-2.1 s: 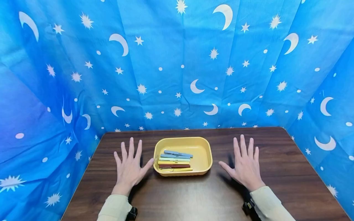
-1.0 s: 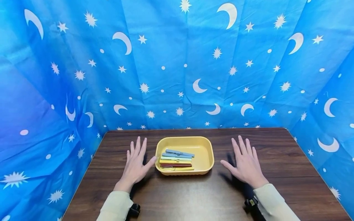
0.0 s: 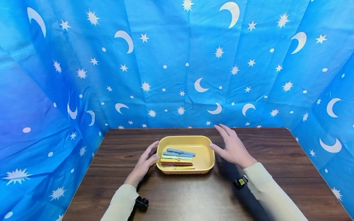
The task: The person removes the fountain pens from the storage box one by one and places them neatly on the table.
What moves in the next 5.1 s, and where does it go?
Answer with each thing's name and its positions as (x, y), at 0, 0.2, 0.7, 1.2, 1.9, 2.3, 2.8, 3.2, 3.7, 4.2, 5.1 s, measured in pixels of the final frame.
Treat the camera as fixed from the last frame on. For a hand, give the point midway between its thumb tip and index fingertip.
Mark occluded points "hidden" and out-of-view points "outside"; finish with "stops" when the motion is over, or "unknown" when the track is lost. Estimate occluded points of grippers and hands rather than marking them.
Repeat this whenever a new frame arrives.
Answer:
right hand: (204, 135) (199, 132) (188, 132) (179, 132) (172, 140) (174, 146) (175, 150) (177, 152) (177, 153) (179, 153) (177, 146)

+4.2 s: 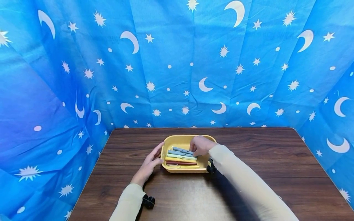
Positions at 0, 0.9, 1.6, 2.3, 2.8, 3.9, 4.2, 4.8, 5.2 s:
gray-blue fountain pen: (187, 151) (184, 147) (187, 141) (201, 135) (215, 132) (232, 141) (232, 142) (233, 145) (234, 144)
right hand: (184, 152) (181, 145) (187, 140) (203, 134) (216, 132) (229, 139) (228, 140) (229, 143) (230, 143)

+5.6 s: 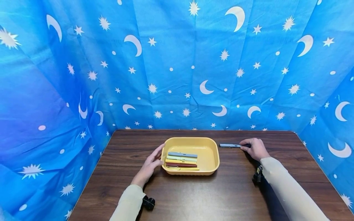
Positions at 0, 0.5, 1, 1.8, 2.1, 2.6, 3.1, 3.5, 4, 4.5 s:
right hand: (231, 144) (232, 144) (232, 144) (226, 137) (216, 135) (201, 133) (186, 133) (179, 136) (177, 140) (177, 147)

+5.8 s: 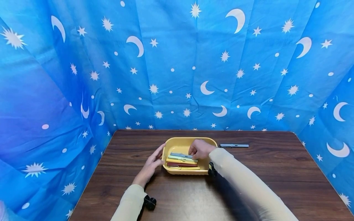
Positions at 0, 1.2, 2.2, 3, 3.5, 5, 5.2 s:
light blue fountain pen: (184, 156) (184, 154) (185, 150) (204, 139) (220, 139) (235, 152) (235, 153)
right hand: (182, 155) (183, 154) (185, 149) (204, 140) (219, 139) (233, 151) (232, 152)

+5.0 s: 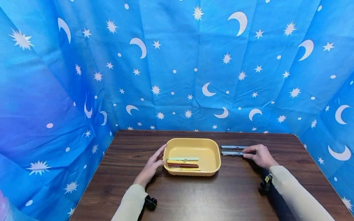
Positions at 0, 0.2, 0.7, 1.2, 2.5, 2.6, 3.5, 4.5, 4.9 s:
right hand: (234, 153) (234, 153) (234, 154) (234, 154) (236, 150) (235, 149) (213, 142) (190, 139) (190, 139)

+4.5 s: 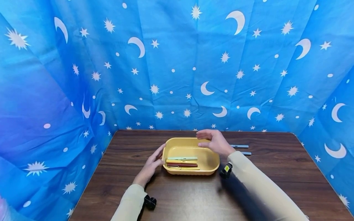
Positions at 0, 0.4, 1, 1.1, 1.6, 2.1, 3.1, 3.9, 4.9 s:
mint green fountain pen: (183, 158) (183, 158) (183, 158) (183, 158) (183, 158) (183, 158) (182, 158) (182, 158) (183, 150)
right hand: (189, 138) (189, 138) (182, 137) (180, 138) (176, 145) (179, 152) (182, 156) (181, 155) (182, 149)

